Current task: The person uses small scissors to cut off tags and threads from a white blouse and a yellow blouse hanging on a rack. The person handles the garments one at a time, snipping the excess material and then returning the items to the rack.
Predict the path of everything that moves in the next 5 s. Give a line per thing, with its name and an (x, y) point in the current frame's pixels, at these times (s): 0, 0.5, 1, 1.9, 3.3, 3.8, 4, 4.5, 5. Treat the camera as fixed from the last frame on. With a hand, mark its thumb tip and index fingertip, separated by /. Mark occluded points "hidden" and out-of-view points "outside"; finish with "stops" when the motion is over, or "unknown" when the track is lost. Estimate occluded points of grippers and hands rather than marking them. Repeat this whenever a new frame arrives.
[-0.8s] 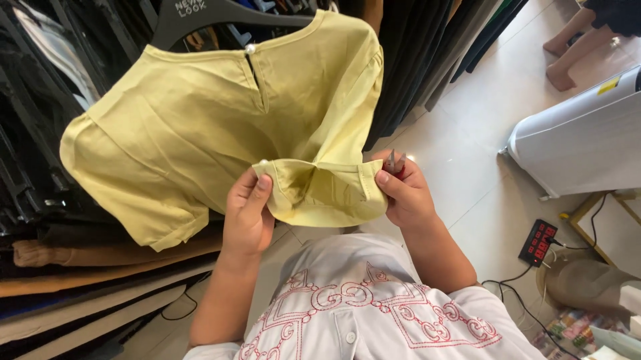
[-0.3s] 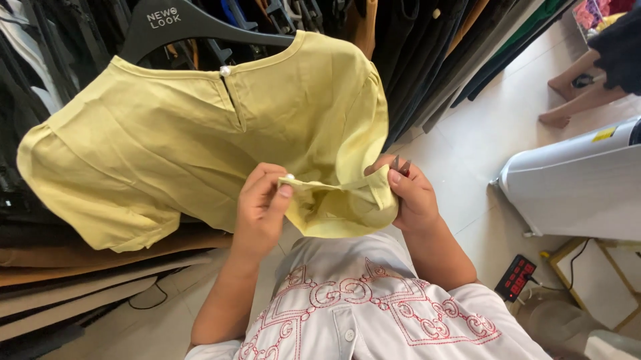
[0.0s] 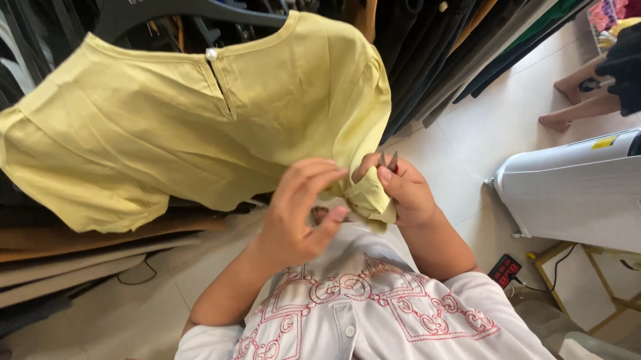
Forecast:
yellow blouse: (200, 135) (208, 133) (208, 131) (177, 131) (198, 145) (188, 140) (191, 145) stops
small red-handled scissors: (388, 165) (405, 187) (398, 235) (351, 250) (372, 218) (368, 221) (385, 215) (364, 229) (365, 231)
left hand: (346, 207)/(347, 171) (373, 216)/(362, 209) (351, 201)/(343, 204) (312, 215)/(311, 216) (343, 213)/(343, 209) (339, 221)/(338, 213) (341, 224)/(341, 217) (342, 228)/(333, 220) (341, 230)/(331, 223)
right hand: (377, 166)/(364, 182) (382, 183)/(373, 190) (360, 207)/(359, 204) (342, 230)/(337, 235) (354, 207)/(353, 213) (344, 209)/(344, 210) (381, 221)/(366, 199) (352, 232)/(351, 217) (351, 230)/(349, 221)

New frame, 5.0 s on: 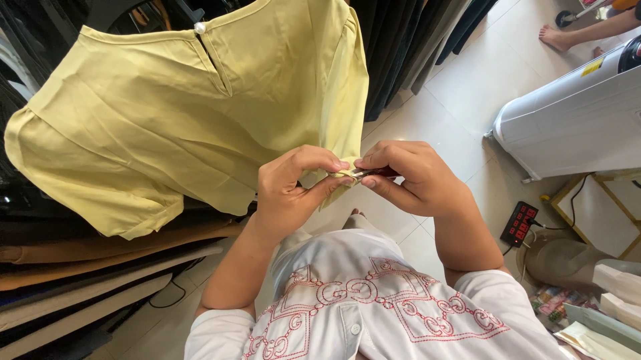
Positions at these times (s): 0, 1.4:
yellow blouse: (195, 120) (212, 111)
small red-handled scissors: (375, 173) (363, 181)
left hand: (352, 174)/(341, 167) (339, 182)/(332, 164)

